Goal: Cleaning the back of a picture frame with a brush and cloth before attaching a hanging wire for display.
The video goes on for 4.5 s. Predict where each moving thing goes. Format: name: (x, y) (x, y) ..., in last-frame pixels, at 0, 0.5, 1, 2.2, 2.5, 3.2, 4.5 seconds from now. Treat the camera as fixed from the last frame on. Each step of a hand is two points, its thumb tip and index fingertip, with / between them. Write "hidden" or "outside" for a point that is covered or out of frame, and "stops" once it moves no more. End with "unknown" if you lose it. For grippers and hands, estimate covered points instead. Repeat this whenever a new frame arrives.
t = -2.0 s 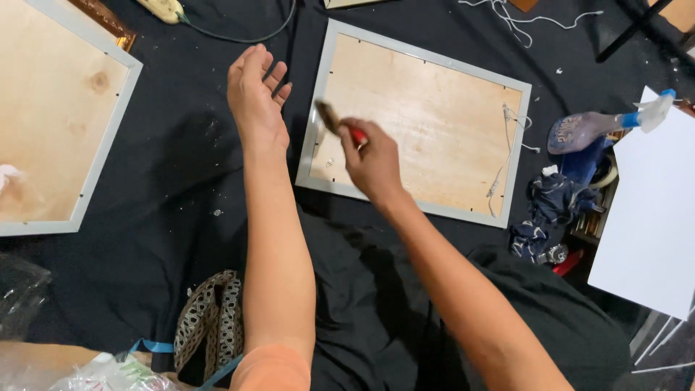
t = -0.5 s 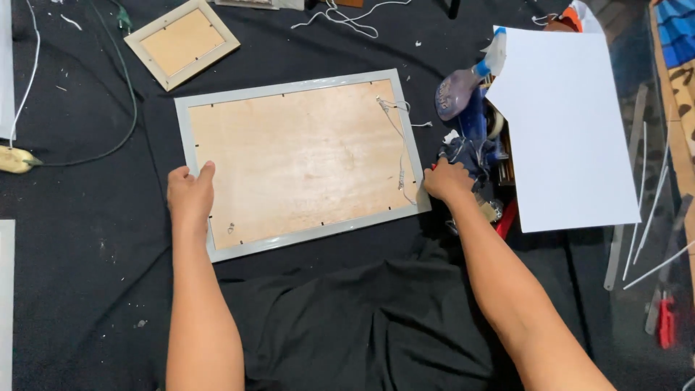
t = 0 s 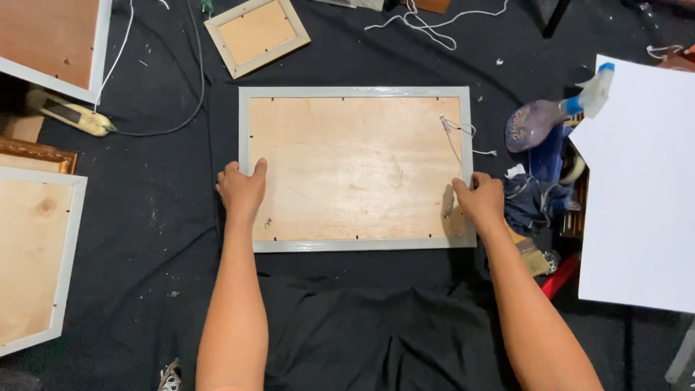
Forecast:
large gray picture frame with plywood back: (356, 168) (360, 171) (366, 152) (354, 142) (373, 151) (417, 201) (362, 248)
navy checked cloth: (530, 200) (530, 200) hidden hidden hidden hidden (518, 270)
white hanging cord: (456, 157) (458, 156) (511, 161) (509, 170) (514, 183) (534, 220) (533, 281)
left hand: (263, 160)/(237, 166) (259, 148)/(238, 161) (219, 138)/(215, 138) (181, 135)/(184, 129) (174, 136)/(192, 136) (525, 167)/(468, 122) (397, 134)/(358, 104)
right hand: (455, 179)/(476, 178) (461, 165)/(474, 173) (519, 156)/(523, 150) (510, 175)/(502, 170) (511, 190)/(502, 189) (516, 210)/(503, 185) (540, 197)/(506, 203)

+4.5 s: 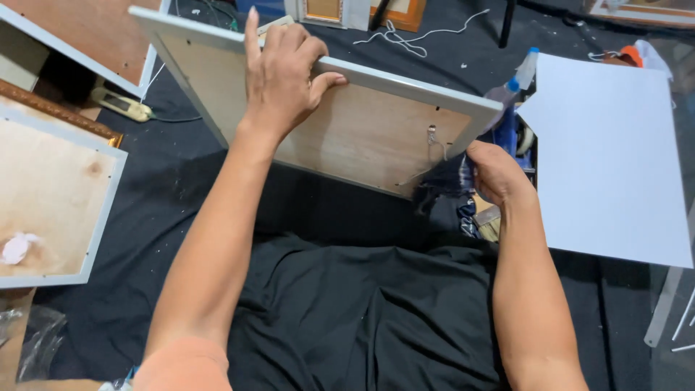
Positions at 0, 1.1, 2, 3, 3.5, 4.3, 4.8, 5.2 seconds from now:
large gray picture frame with plywood back: (320, 125) (320, 135) (310, 124) (297, 102) (287, 93) (265, 74) (260, 78) (254, 79)
navy checked cloth: (445, 180) (404, 123) hidden hidden hidden hidden hidden hidden
white hanging cord: (433, 152) (392, 172) (372, 179) (367, 174) (343, 165) (302, 137) stops
left hand: (348, 75)/(323, 55) (325, 59)/(299, 50) (321, 87)/(294, 78) (335, 104)/(327, 62) (341, 103)/(328, 53) (301, 79)/(302, 49) (301, 82)/(300, 53) (297, 81)/(296, 54)
right hand: (461, 136)/(445, 150) (439, 132)/(426, 134) (452, 110)/(398, 134) (435, 75)/(383, 102) (399, 11)/(377, 81) outside/(299, 16) outside/(203, 7) outside/(173, 14)

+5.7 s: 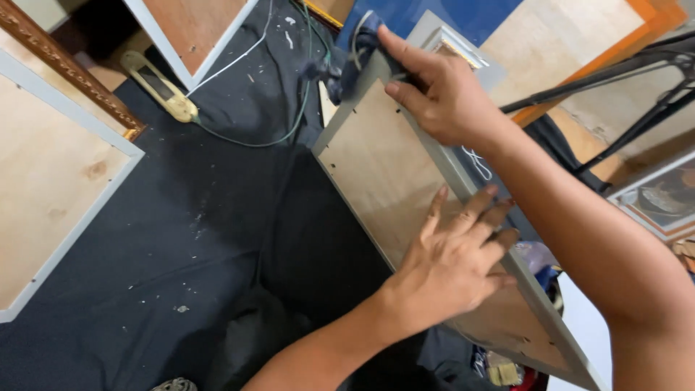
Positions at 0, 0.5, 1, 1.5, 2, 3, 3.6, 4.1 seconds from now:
large gray picture frame with plywood back: (440, 223) (447, 252) (460, 288) (476, 296) (475, 303) (444, 274) (447, 288) (444, 262)
navy checked cloth: (347, 60) (460, 155) (510, 216) outside (441, 344) (502, 240) (378, 114) (343, 67)
white hanging cord: (500, 348) outside outside outside outside outside outside outside
left hand: (512, 277)/(511, 237) (533, 315)/(538, 262) (561, 344)/(546, 300) (559, 328)/(556, 297) (555, 313)/(553, 282) (515, 292)/(529, 257) (348, 136)/(358, 99) (336, 92)/(324, 114)
right hand: (392, 87)/(378, 36) (529, 254)/(498, 229) (604, 322)/(562, 288) outside (497, 370)/(471, 342) (549, 324)/(560, 289) (501, 308)/(531, 259) (504, 297)/(514, 261)

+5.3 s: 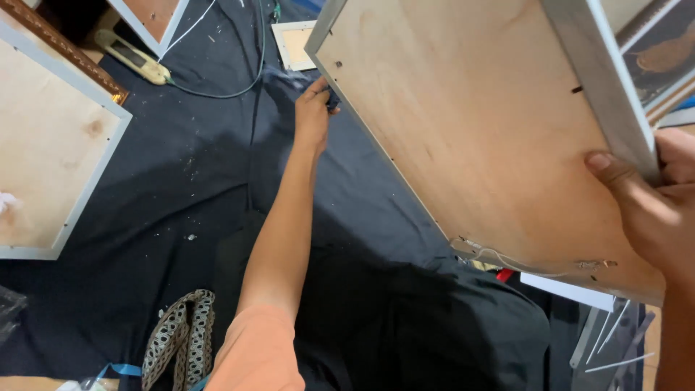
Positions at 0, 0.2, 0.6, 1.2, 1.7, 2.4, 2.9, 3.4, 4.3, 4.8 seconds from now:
large gray picture frame with plywood back: (489, 130) (522, 157) (578, 217) (467, 135) (393, 139) (387, 126) (385, 124) (375, 136) stops
navy checked cloth: (299, 85) (340, 130) (370, 273) (214, 90) stops
white hanging cord: (527, 267) (521, 295) (501, 305) (402, 250) (350, 227) (348, 208) (352, 201) (345, 201) (350, 204) (359, 200)
left hand: (327, 94)/(334, 75) (365, 154)/(376, 143) (353, 252)/(349, 250) (351, 134)/(345, 155) (320, 118)/(304, 140) (319, 118)/(306, 137) (338, 145)/(321, 127) (365, 211)/(367, 201) (374, 202)/(364, 208) (370, 211)/(368, 204)
right hand: (598, 154)/(612, 145) (639, 184)/(658, 171) outside/(691, 215) (537, 177)/(536, 175) (436, 178)/(434, 184) (422, 167)/(420, 178) (424, 169)/(435, 163) (401, 199)/(404, 208) (399, 199)/(399, 206) (416, 180)/(416, 165)

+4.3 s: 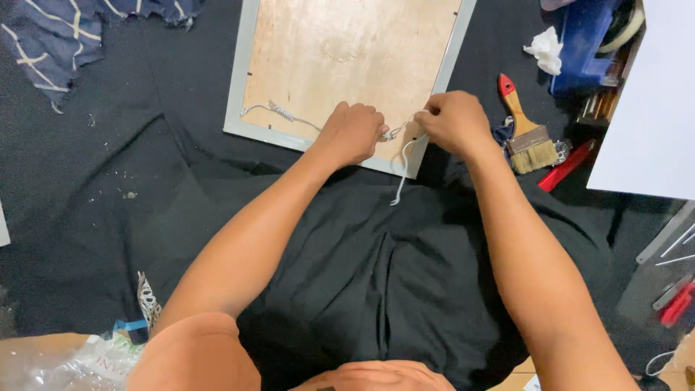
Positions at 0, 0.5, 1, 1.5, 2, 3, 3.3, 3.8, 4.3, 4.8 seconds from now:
white hanging cord: (353, 135) (361, 134) (351, 133) (346, 131) (346, 125) (361, 132) (355, 133) (356, 145) (358, 146) (359, 150)
left hand: (386, 126)/(375, 132) (382, 140)/(379, 129) (363, 128)/(365, 124) (264, 104)/(269, 97) (266, 104)/(258, 95) (273, 110)/(275, 120) (258, 106)/(263, 102) (271, 115)/(278, 119) (275, 120)/(271, 127) (279, 118)/(264, 124)
right hand: (422, 117)/(425, 122) (445, 89)/(445, 61) (397, 137)/(396, 133) (374, 129)/(380, 127) (375, 131)/(382, 131) (317, 137)/(310, 124) (293, 149)/(289, 125) (289, 151)/(286, 136) (291, 150)/(287, 137) (296, 145)/(292, 139)

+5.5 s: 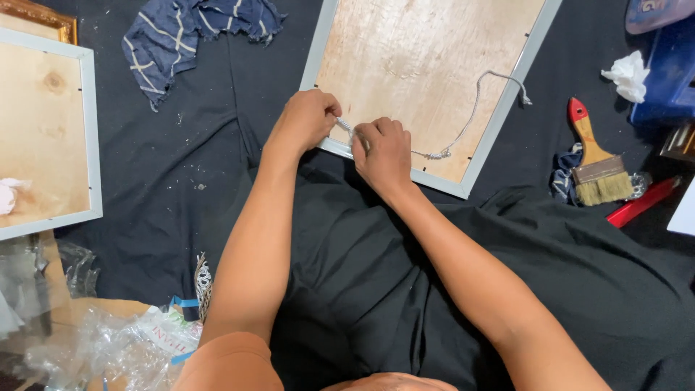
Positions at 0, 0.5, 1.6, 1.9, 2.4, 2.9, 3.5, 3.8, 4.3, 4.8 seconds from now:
left hand: (330, 117)/(336, 117) (331, 115)/(336, 118) (339, 126)/(334, 129) (337, 126)/(334, 126) (339, 128)/(335, 131) (340, 130)/(335, 132) (340, 127)/(331, 125) (338, 126)/(334, 129) (337, 117)/(326, 128) (342, 118)/(329, 132)

